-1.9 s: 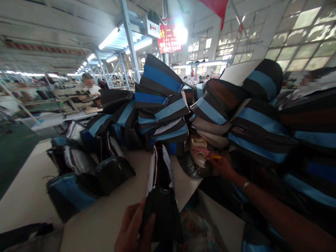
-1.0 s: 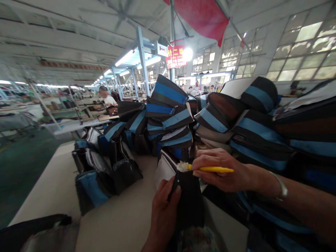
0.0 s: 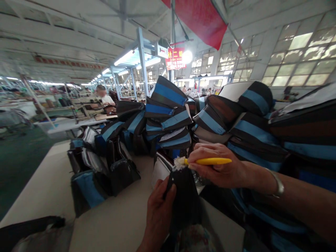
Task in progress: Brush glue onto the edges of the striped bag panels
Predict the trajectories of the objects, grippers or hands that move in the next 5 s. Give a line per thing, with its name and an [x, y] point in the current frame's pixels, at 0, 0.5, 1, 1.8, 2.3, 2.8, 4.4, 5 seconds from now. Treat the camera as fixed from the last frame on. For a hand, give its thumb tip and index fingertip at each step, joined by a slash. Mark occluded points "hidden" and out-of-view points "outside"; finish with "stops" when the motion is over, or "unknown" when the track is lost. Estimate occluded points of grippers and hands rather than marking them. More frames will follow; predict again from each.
yellow glue brush: [203, 162] [212, 163] [194, 167] [205, 162] [153, 199] [169, 169] [196, 195] [197, 190]
black blue-striped bag with patterned lining: [177, 189] [177, 190] [177, 191] [162, 203] [145, 214] [146, 224] [137, 238] [135, 247]
left hand: [176, 185]/[177, 177] [173, 185]/[173, 177] [178, 197]/[183, 184] [150, 202]/[148, 192] [133, 238]/[124, 218] [127, 212]/[129, 217] [131, 248]/[118, 243] [161, 241]/[157, 231]
right hand: [193, 166]/[191, 167] [202, 165]/[201, 166] [190, 169]/[192, 172] [198, 158]/[199, 161] [157, 186]/[157, 191] [163, 165]/[164, 170] [199, 184]/[199, 190] [190, 187]/[192, 188]

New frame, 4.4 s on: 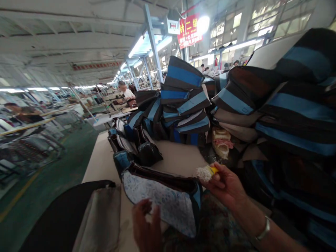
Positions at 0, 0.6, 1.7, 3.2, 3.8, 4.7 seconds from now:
yellow glue brush: [212, 171] [210, 164] [194, 152] [237, 203] [184, 190] [172, 148]
black blue-striped bag with patterned lining: [162, 197] [158, 205] [139, 217] [165, 220] [165, 186] [165, 189]
left hand: [158, 203]/[148, 198] [180, 201]/[176, 194] [162, 208]/[166, 200] [147, 230]/[145, 227] [160, 200]/[150, 187] [160, 184]/[163, 180]
right hand: [215, 162]/[215, 167] [203, 160]/[205, 162] [178, 159]/[183, 166] [234, 181]/[233, 189] [185, 175]/[185, 184] [164, 149]/[165, 154]

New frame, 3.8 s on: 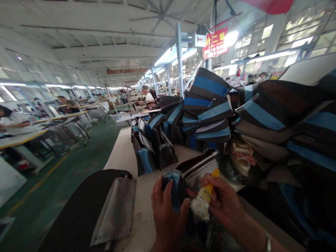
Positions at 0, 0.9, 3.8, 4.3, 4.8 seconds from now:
yellow glue brush: [207, 192] [200, 149] hidden hidden hidden
black blue-striped bag with patterned lining: [190, 183] [190, 187] [123, 139] stops
black blue-striped bag with gray pocket: [97, 209] [97, 209] [98, 217] [85, 224] [142, 205]
left hand: [181, 197]/[172, 183] [182, 182]/[184, 180] outside/[112, 224] outside unknown
right hand: [209, 177]/[208, 187] [193, 149]/[193, 154] unknown

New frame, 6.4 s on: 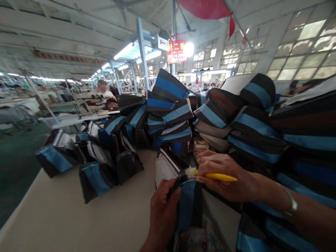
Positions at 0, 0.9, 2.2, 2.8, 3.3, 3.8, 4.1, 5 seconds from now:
yellow glue brush: [210, 175] [218, 164] [206, 164] [209, 157] [205, 154] [210, 161] [211, 161] [185, 168]
right hand: [199, 180]/[201, 182] [202, 166]/[203, 167] [203, 164]/[205, 165] [206, 157]/[209, 161] [201, 154]/[203, 155] [208, 162]/[205, 162] [208, 160]/[208, 163] [187, 172]/[200, 172]

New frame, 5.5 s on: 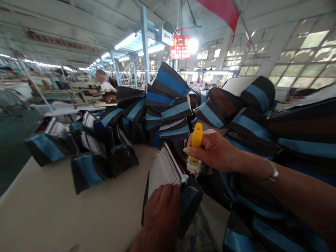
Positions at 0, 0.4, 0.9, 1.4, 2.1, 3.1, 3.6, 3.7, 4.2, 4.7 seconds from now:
yellow glue brush: [196, 147] [194, 154] [185, 196] [149, 201] [159, 187] [185, 190] [194, 190] [196, 191] [132, 232] [155, 202]
black blue-striped bag with gray pocket: [172, 188] [173, 188] [151, 198] [140, 197] [139, 218] [91, 236] [83, 238] [80, 237] outside outside
left hand: [176, 196]/[180, 189] [172, 192]/[176, 190] [140, 189]/[139, 183] [125, 213]/[119, 198] [126, 200]/[131, 191] outside [143, 223]/[126, 219] [134, 213]/[122, 208] outside/[118, 236] outside/[107, 232]
right hand: [184, 152]/[192, 159] [180, 160]/[192, 168] [185, 179]/[187, 183] [151, 185]/[154, 192] [142, 191]/[133, 195] unknown

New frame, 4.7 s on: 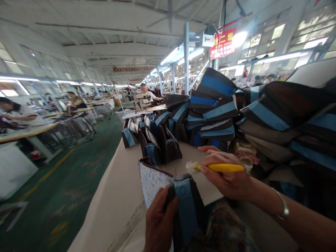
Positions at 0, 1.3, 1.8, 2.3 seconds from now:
yellow glue brush: [215, 168] [194, 166] [202, 187] [187, 156]
black blue-striped bag with gray pocket: [173, 200] [172, 188] [170, 191] [164, 202]
left hand: [177, 198]/[174, 186] [186, 199]/[190, 193] [155, 190]/[153, 184] [142, 193]/[148, 185]
right hand: [202, 172]/[200, 177] [191, 162]/[194, 167] [204, 170]/[203, 180] [183, 154]/[183, 157]

